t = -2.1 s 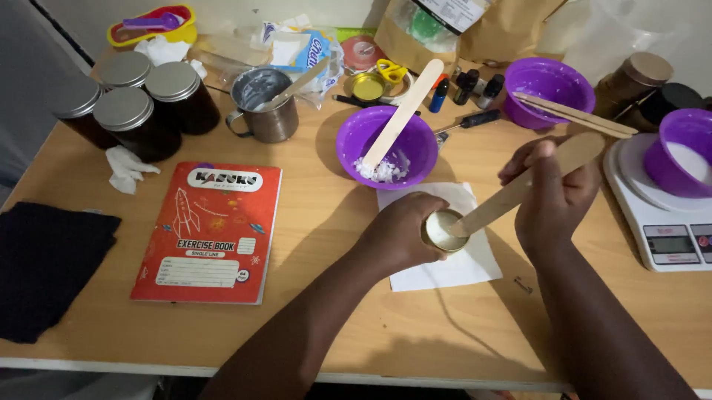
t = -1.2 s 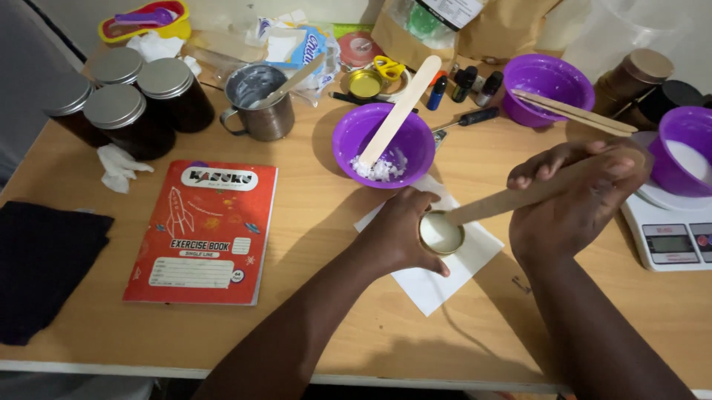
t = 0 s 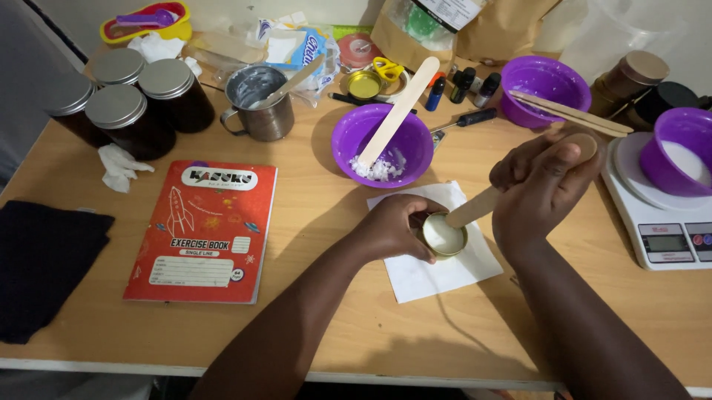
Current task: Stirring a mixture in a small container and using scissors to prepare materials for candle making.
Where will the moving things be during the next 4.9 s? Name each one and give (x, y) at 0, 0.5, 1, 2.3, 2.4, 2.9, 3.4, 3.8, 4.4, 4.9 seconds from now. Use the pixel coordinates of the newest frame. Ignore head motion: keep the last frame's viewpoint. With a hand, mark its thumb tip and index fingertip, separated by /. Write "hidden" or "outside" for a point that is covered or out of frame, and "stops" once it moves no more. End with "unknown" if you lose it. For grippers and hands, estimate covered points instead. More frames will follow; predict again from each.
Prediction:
wide wooden stirring stick: (512, 186) (514, 180) (512, 178) (502, 181) (502, 182) (492, 189) (479, 197) (518, 185) (512, 198) (513, 177)
right hand: (574, 146)/(553, 145) (575, 134)/(555, 134) (574, 127)/(553, 132) (555, 134)/(541, 128) (557, 136)/(542, 132) (543, 142)/(530, 140) (519, 154)/(512, 152) (578, 125)/(577, 130) (550, 171)/(536, 163) (562, 124)/(543, 127)

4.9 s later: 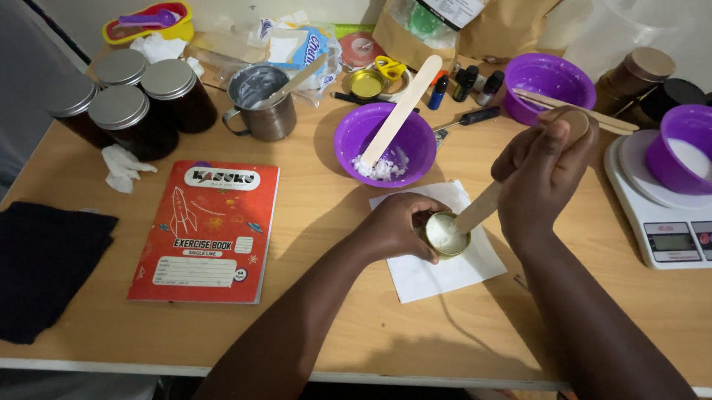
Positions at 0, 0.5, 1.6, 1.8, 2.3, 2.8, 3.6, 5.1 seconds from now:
wide wooden stirring stick: (515, 176) (513, 174) (499, 185) (500, 186) (490, 197) (523, 198) (522, 192) (514, 183)
right hand: (564, 122)/(545, 125) (562, 112)/(545, 119) (540, 134)/(530, 130) (539, 137)/(529, 133) (528, 153)/(525, 146) (592, 164)/(566, 168) (592, 167)/(553, 167) (586, 137)/(550, 148)

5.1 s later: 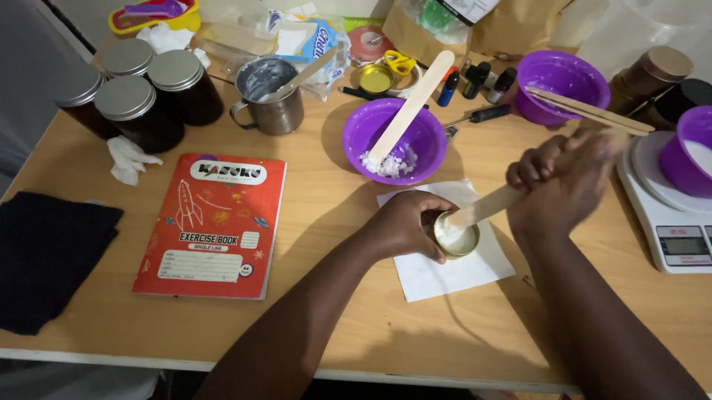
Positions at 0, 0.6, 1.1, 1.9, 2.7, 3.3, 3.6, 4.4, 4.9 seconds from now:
wide wooden stirring stick: (528, 183) (530, 197) (532, 186) (525, 179) (504, 187) (539, 203) (534, 203) (530, 180) (510, 178)
right hand: (607, 137)/(567, 148) (593, 167)/(559, 167) (596, 148)/(563, 152) (587, 124)/(556, 141) (555, 144)/(538, 149) (615, 186)/(581, 183) (601, 190)/(563, 184) (614, 144)/(565, 150) (582, 138)/(546, 140)

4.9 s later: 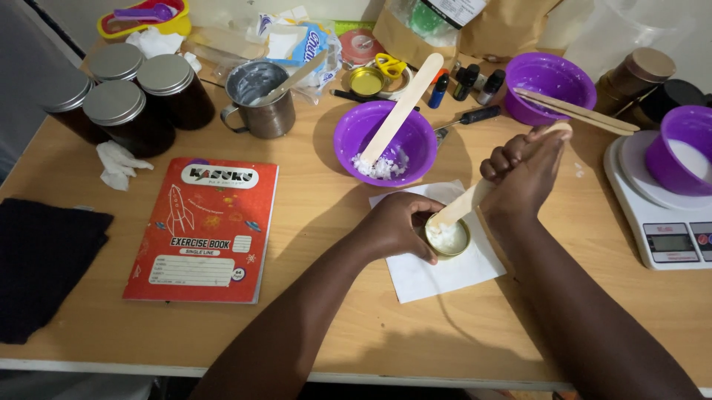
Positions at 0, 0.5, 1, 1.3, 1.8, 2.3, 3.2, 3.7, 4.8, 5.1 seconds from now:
small gold tin of white wax: (446, 234) (446, 234) (445, 234) (447, 235) (446, 235) (446, 234) (430, 187) (386, 115) (391, 109) (393, 110)
wide wooden stirring stick: (498, 178) (510, 177) (490, 188) (502, 174) (500, 175) (498, 189) (569, 171) (463, 155) (461, 165) (463, 168)
left hand: (434, 272)/(444, 217) (433, 267)/(445, 214) (435, 268)/(449, 219) (436, 266)/(448, 218) (434, 265)/(448, 216) (434, 266)/(448, 217) (433, 210)/(432, 160) (366, 128)/(392, 89) (378, 130)/(400, 110) (381, 129)/(400, 110)
right hand: (567, 137)/(532, 140) (591, 129)/(544, 132) (528, 152)/(488, 158) (539, 113)/(505, 128) (527, 114)/(511, 122) (526, 139)/(515, 139) (597, 158)/(560, 151) (481, 172)/(474, 165) (467, 175)/(468, 171) (476, 172)/(474, 170)

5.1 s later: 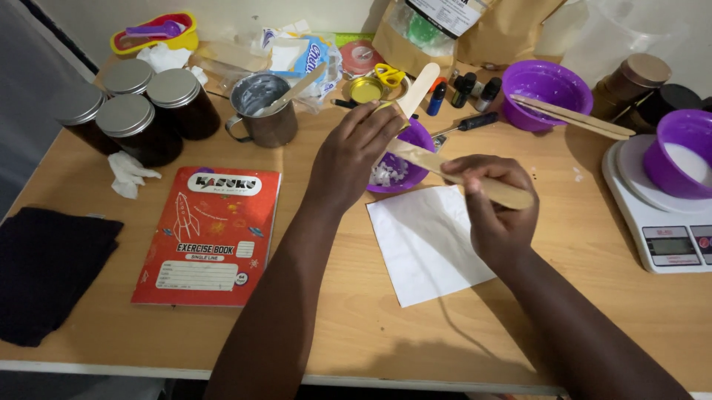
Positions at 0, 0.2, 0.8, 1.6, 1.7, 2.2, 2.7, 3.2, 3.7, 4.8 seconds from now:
small gold tin of white wax: (390, 118) (391, 118) (394, 119) (390, 127) (389, 129) (389, 130) (389, 131) (374, 112) (436, 247) (436, 245)
wide wooden stirring stick: (457, 173) (460, 166) (463, 169) (464, 190) (448, 189) (460, 170) (455, 166) (536, 138) (521, 182) (495, 192)
left hand: (379, 136)/(397, 118) (381, 136)/(398, 118) (379, 135)/(397, 116) (372, 140)/(392, 111) (373, 147)/(383, 105) (381, 149)/(384, 106) (376, 149)/(383, 107) (373, 136)/(360, 91) (432, 277)/(436, 228) (432, 278)/(437, 233)
right hand: (469, 177)/(467, 175) (470, 176)/(472, 171) (489, 169)/(481, 166) (466, 207)/(474, 199) (450, 221)/(461, 203) (460, 187)/(470, 185) (471, 183)/(470, 174) (623, 127)/(580, 145) (558, 129)/(546, 137) (527, 154)/(534, 137)

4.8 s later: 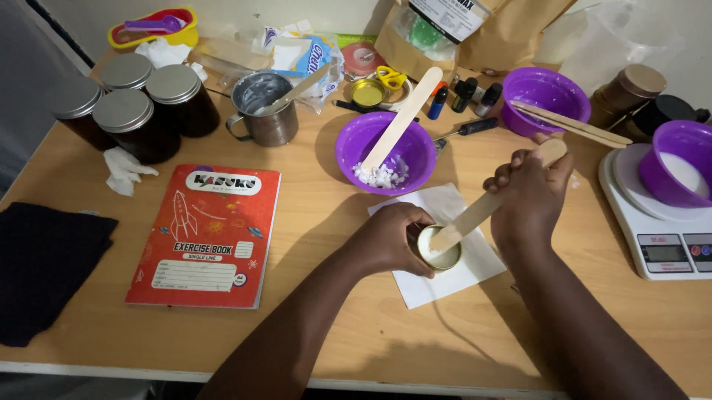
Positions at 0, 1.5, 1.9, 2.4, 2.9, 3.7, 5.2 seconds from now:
wide wooden stirring stick: (496, 197) (504, 187) (510, 188) (533, 181) (525, 218) (503, 217) (487, 198)
right hand: (529, 160)/(537, 143) (535, 138)/(547, 142) (542, 139)/(553, 145) (570, 137)/(620, 128) (558, 202)/(570, 207) (531, 201)/(530, 191) (526, 156)/(523, 149)

